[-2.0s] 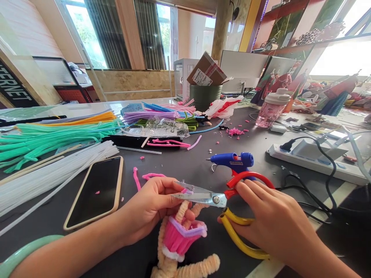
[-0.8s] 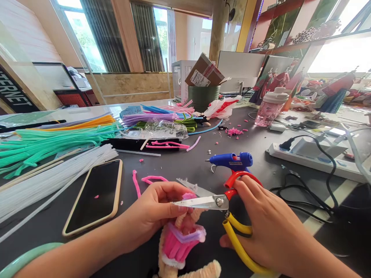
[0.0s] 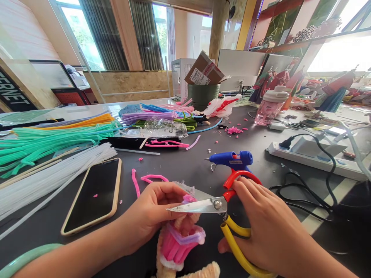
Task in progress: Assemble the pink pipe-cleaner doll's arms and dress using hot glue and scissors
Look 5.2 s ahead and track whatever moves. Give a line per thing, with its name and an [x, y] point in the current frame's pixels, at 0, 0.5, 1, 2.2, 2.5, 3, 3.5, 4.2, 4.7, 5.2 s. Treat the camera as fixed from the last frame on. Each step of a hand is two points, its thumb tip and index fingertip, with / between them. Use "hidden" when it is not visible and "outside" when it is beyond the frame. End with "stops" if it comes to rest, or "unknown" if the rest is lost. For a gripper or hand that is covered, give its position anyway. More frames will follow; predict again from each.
pipe-cleaner doll in pink dress: [177, 244] [177, 247] [177, 251] [176, 247] [176, 251] [175, 253] [178, 252] [184, 251] [183, 253] [186, 253]
scissors with red and yellow handles: [223, 205] [222, 207] [222, 207] [226, 206] [222, 208] [221, 208] [229, 197] [222, 207] stops
left hand: [194, 210]/[192, 203] [197, 215]/[195, 207] [198, 214]/[196, 211] [197, 211]/[193, 207] [198, 219]/[194, 213] [199, 218]/[195, 214] [198, 212]/[196, 206] [200, 216]/[198, 210] [199, 211]/[197, 208] [204, 217]/[192, 206]
right hand: [222, 224]/[227, 197] [221, 224]/[229, 201] [220, 223]/[225, 201] [215, 238]/[228, 195] [220, 225]/[227, 200] [221, 219]/[227, 200] [222, 210]/[241, 212] [219, 221]/[225, 200] [226, 214]/[237, 218] [221, 219]/[226, 197]

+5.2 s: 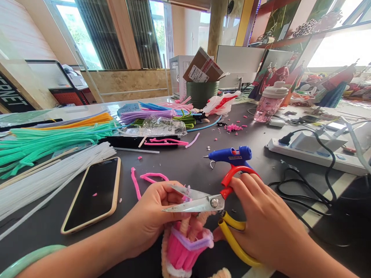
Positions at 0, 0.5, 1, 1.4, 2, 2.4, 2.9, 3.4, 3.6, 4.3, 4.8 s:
scissors with red and yellow handles: [220, 203] [223, 201] [224, 200] [223, 201] [223, 201] [233, 192] [225, 202] [224, 203] [224, 202] [235, 194] [223, 208]
left hand: [203, 213]/[191, 203] [194, 211]/[194, 200] [195, 201]/[194, 199] [195, 204]/[192, 195] [194, 202]/[190, 201] [191, 199]/[191, 195] [194, 213]/[193, 204] [195, 211]/[194, 206] [197, 211]/[197, 207] [195, 214]/[190, 202] [197, 214]/[191, 207]
right hand: [220, 215]/[225, 193] [225, 210]/[231, 189] [235, 205]/[234, 189] [237, 207]/[234, 195] [237, 203]/[241, 205] [226, 202]/[237, 192] [223, 217]/[229, 193] [227, 210]/[232, 196] [231, 207]/[238, 204] [225, 209]/[234, 190] [218, 221]/[226, 195]

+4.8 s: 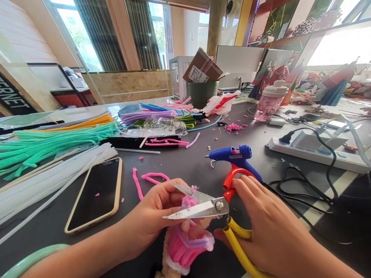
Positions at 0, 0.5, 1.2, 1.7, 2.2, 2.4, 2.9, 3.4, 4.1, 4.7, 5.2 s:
pipe-cleaner doll in pink dress: [183, 246] [183, 248] [183, 244] [183, 249] [181, 248] [181, 247] [183, 244] [187, 252] [185, 241] outside [188, 270]
scissors with red and yellow handles: [224, 206] [223, 207] [231, 202] [224, 205] [223, 205] [223, 204] [234, 190] [241, 182] [242, 182] [246, 194] [235, 202]
left hand: [198, 212]/[192, 206] [198, 214]/[190, 208] [198, 208]/[194, 204] [202, 216]/[191, 208] [201, 216]/[191, 208] [200, 215]/[191, 208] [198, 208]/[190, 200] [195, 213]/[199, 194] [190, 203]/[198, 192] [192, 248]/[195, 228] [195, 221]/[198, 209]
right hand: [219, 220]/[226, 194] [226, 216]/[230, 203] [222, 213]/[236, 199] [221, 217]/[227, 198] [222, 212]/[231, 202] [227, 212]/[234, 205] [227, 200]/[245, 203] [230, 193]/[255, 200] [229, 200]/[254, 207] [232, 215]/[247, 216] [227, 219]/[236, 200]

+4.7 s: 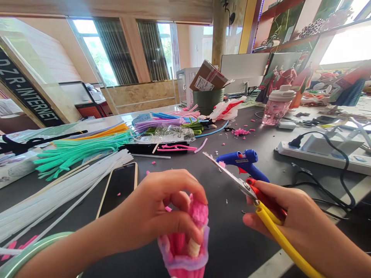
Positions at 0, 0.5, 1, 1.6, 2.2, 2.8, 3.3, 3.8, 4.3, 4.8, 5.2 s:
pipe-cleaner doll in pink dress: [188, 253] [200, 250] [210, 245] [204, 249] [204, 252] [199, 250] [200, 251] [201, 253] [204, 252] [209, 252] [202, 249]
scissors with red and yellow handles: [252, 194] [241, 202] [234, 206] [234, 210] [233, 207] [234, 208] [229, 208] [231, 201] [229, 210] [228, 205] [238, 199]
left hand: [203, 231]/[205, 215] [205, 211]/[207, 205] [207, 202]/[215, 199] [208, 204]/[210, 214] [208, 202]/[206, 219] [208, 203]/[205, 218] [209, 201]/[206, 225] [207, 203]/[208, 215] [207, 203]/[207, 220] [205, 199]/[203, 221] [200, 200]/[198, 208]
right hand: [239, 212]/[253, 215] [234, 218]/[243, 200] [232, 212]/[238, 195] [229, 213]/[236, 198] [237, 211]/[239, 202] [243, 215]/[245, 212] [243, 217]/[236, 205] [234, 209]/[244, 212] [230, 213]/[233, 199] [238, 213]/[234, 198] [239, 206]/[241, 195]

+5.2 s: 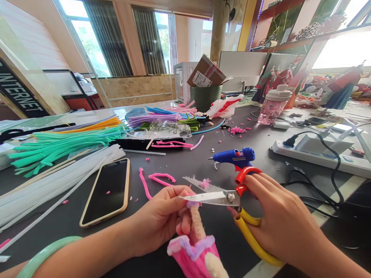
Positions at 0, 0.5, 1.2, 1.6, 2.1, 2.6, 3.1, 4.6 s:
pipe-cleaner doll in pink dress: [198, 255] [193, 253] [192, 250] [190, 246] stops
scissors with red and yellow handles: [235, 198] [229, 202] [227, 203] [228, 204] [227, 204] [228, 205] [227, 206] [223, 205]
left hand: [197, 200]/[194, 209] [196, 191]/[193, 215] [197, 192]/[196, 212] [197, 195]/[197, 211] [198, 194]/[195, 207] [196, 195]/[192, 209] [200, 193]/[195, 208] [200, 199]/[196, 211]
right hand: [235, 206]/[239, 194] [228, 207]/[235, 197] [237, 212]/[230, 199] [238, 210]/[236, 201] [243, 214]/[239, 207] [243, 213]/[239, 211] [229, 211]/[235, 200] [237, 215]/[237, 212]

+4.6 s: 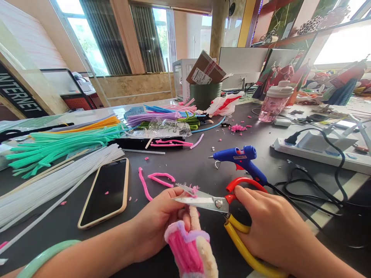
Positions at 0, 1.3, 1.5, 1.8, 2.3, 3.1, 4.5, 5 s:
pipe-cleaner doll in pink dress: [189, 247] [197, 254] [195, 254] [195, 253] [195, 253] [201, 242] [202, 255] [208, 251]
scissors with red and yellow handles: [224, 205] [227, 205] [227, 206] [227, 207] [227, 208] [228, 204] [231, 214] [232, 215]
left hand: [201, 200]/[196, 212] [205, 201]/[201, 226] [205, 201]/[199, 227] [204, 201]/[201, 222] [206, 200]/[198, 218] [206, 202]/[205, 213] [210, 212]/[205, 235] [211, 210]/[206, 226]
right hand: [239, 215]/[238, 212] [225, 211]/[228, 193] [226, 213]/[230, 197] [232, 213]/[230, 199] [244, 218]/[237, 210] [230, 212]/[235, 205] [250, 226]/[242, 222] [251, 225]/[247, 228]

